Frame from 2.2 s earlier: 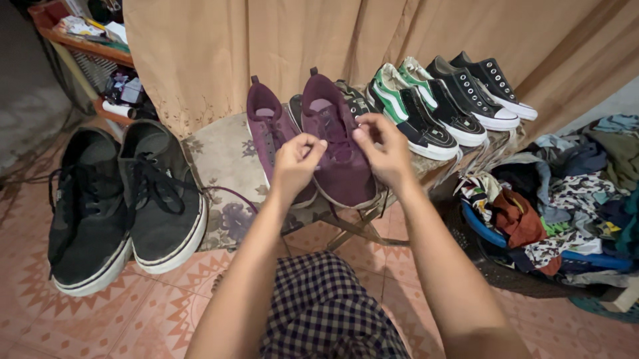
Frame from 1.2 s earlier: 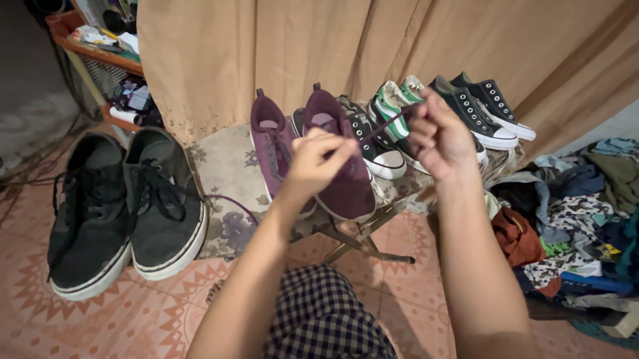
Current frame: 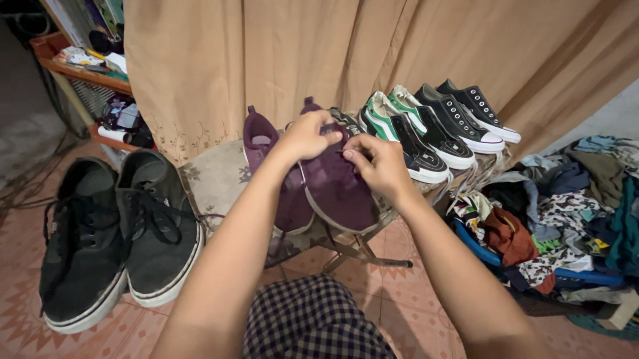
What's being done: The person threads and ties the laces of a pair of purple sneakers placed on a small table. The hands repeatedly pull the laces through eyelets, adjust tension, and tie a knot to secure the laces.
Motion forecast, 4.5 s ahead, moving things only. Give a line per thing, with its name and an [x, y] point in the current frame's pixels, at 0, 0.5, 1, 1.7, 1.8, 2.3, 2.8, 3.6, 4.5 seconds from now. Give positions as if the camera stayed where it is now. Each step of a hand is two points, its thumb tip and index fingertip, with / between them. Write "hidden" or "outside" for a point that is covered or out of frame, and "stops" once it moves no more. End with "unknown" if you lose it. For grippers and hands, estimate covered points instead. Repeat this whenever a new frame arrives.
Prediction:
purple sneaker: [334, 175] [338, 175] [336, 179] [342, 180] [342, 183] [339, 180] [344, 162] [349, 171] [342, 171]
left hand: [338, 137]/[329, 128] [337, 133]/[324, 123] [337, 137]/[321, 125] [340, 133]/[332, 124] [347, 165]/[339, 150] [323, 165]/[303, 177] [329, 167]/[326, 162] [293, 141]/[298, 142] [308, 168]/[301, 168]
right hand: [348, 152]/[348, 149] [344, 159]/[346, 152] [333, 167]/[332, 159] [390, 104]/[390, 104] [375, 117]/[373, 115] [340, 147]/[339, 144] [371, 140]/[369, 129] [386, 156]/[382, 151] [378, 154]/[374, 151]

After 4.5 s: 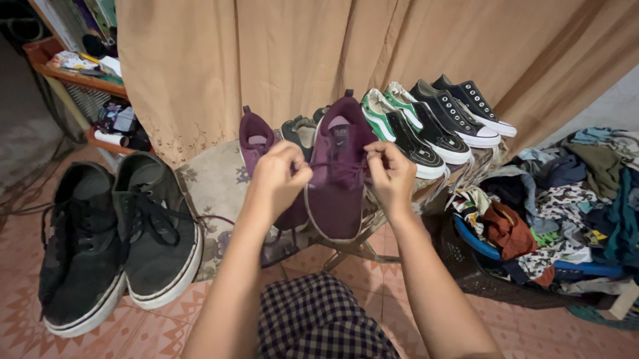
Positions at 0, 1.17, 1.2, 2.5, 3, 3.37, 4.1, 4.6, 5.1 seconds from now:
purple sneaker: [337, 170] [212, 171] stops
purple sneaker: [260, 165] [220, 208] [221, 209] [207, 205] [210, 201] [224, 207] [221, 210] [222, 209] [227, 206]
purple shoelace: [217, 218] [208, 206] [209, 206] [212, 207] [225, 202] [225, 193] [207, 200] [211, 202] [180, 205]
left hand: [304, 167]/[297, 168] [185, 211]/[199, 203] [183, 212]/[198, 203] [234, 213]/[234, 218] [252, 223]/[244, 232] [220, 181]/[201, 191] [198, 193]/[205, 194] [199, 195]/[201, 199] [63, 200]/[60, 194]
right hand: [374, 152]/[371, 148] [243, 199]/[241, 186] [243, 199]/[242, 186] [227, 194]/[228, 196] [268, 142]/[258, 143] [233, 180]/[233, 178] [210, 197]/[209, 189] [208, 183]/[195, 178] [224, 169]/[208, 166]

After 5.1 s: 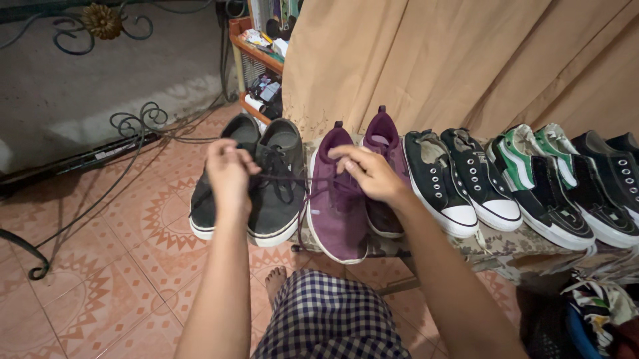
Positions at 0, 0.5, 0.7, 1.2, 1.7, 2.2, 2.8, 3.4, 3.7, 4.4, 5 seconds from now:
purple shoelace: [300, 179] [308, 189] [301, 179] [313, 186] [321, 190] [319, 195] [345, 187] [324, 183] [330, 183] [327, 180] [332, 183]
left hand: [226, 142]/[225, 137] [270, 166]/[267, 162] [249, 175]/[238, 166] [292, 185]/[301, 176] [305, 202]/[299, 185] [323, 187]/[322, 192] [315, 187]/[296, 153] [321, 182]/[321, 169] [326, 185]/[326, 180] [319, 189]/[317, 182] [328, 189]/[328, 183]
right hand: [347, 162]/[335, 155] [353, 168]/[346, 170] [352, 167]/[346, 169] [356, 167]/[351, 170] [356, 163]/[352, 163] [308, 230]/[312, 223] [372, 171]/[367, 176] [332, 175]/[331, 165] [331, 167]/[327, 152] [336, 156]/[332, 158] [334, 158]/[330, 160]

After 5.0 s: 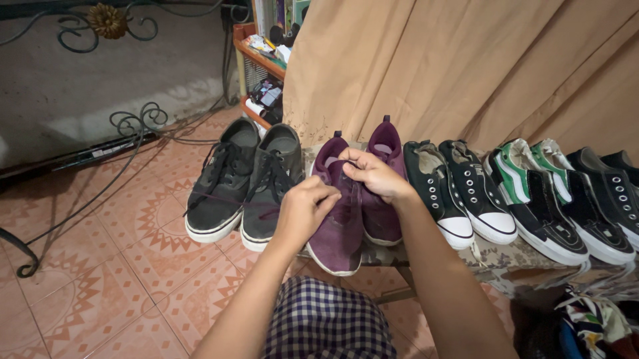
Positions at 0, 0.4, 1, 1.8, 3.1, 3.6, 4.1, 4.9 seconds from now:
purple shoelace: [340, 191] [345, 198] [348, 197] [346, 201] [336, 190] [322, 185] [349, 194] [345, 186]
left hand: [337, 198]/[337, 191] [338, 196]/[335, 192] [343, 212]/[337, 192] [337, 225]/[332, 193] [310, 189]/[306, 186] [264, 174]/[261, 171] [339, 212]/[335, 181] [297, 186]/[296, 185]
right hand: [342, 167]/[338, 168] [353, 202]/[358, 197] [358, 193]/[360, 193] [352, 198]/[359, 194] [375, 183]/[382, 183] [382, 183]/[383, 189] [371, 182]/[374, 183] [402, 163]/[395, 162]

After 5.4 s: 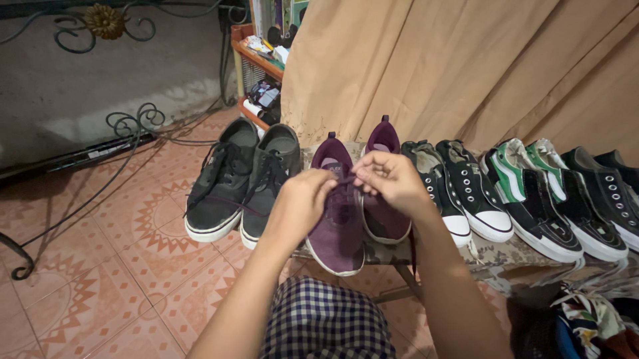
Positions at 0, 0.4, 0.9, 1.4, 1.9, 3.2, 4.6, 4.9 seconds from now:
purple shoelace: [344, 182] [339, 182] [341, 183] [348, 189] [349, 189] [365, 184] [359, 188] [360, 189]
left hand: [336, 182]/[335, 175] [334, 184]/[333, 180] [337, 190]/[336, 186] [340, 189]/[338, 188] [345, 188]/[344, 185] [321, 188]/[325, 186] [319, 192]/[317, 177] [317, 200]/[313, 198]
right hand: [354, 171]/[352, 168] [346, 175]/[357, 168] [348, 177]/[361, 169] [359, 180]/[372, 172] [354, 190]/[363, 178] [420, 174]/[422, 171] [395, 181]/[395, 181] [414, 178]/[411, 171]

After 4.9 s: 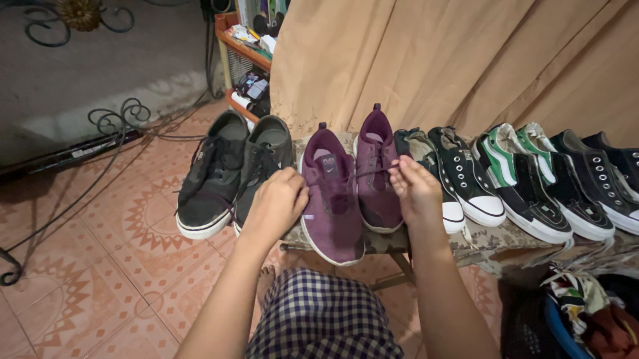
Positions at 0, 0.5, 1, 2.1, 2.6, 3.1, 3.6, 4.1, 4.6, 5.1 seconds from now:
purple shoelace: [351, 177] [366, 172] [315, 178] [316, 173] [311, 175] [295, 170] [322, 176] [322, 176] [317, 173] [317, 170]
left hand: [307, 189]/[303, 187] [310, 188]/[300, 189] [311, 175]/[307, 173] [304, 180]/[304, 169] [305, 177]/[307, 173] [234, 160]/[221, 166] [308, 169]/[302, 166] [281, 169]/[275, 163] [306, 168]/[306, 177] [297, 175]/[303, 167]
right hand: [405, 164]/[402, 157] [464, 135]/[465, 130] [323, 178]/[326, 172] [322, 170]/[324, 166] [316, 174]/[315, 167] [361, 145]/[342, 146] [373, 145]/[346, 147] [346, 168]/[338, 154] [328, 180]/[328, 173] [329, 180]/[330, 169]

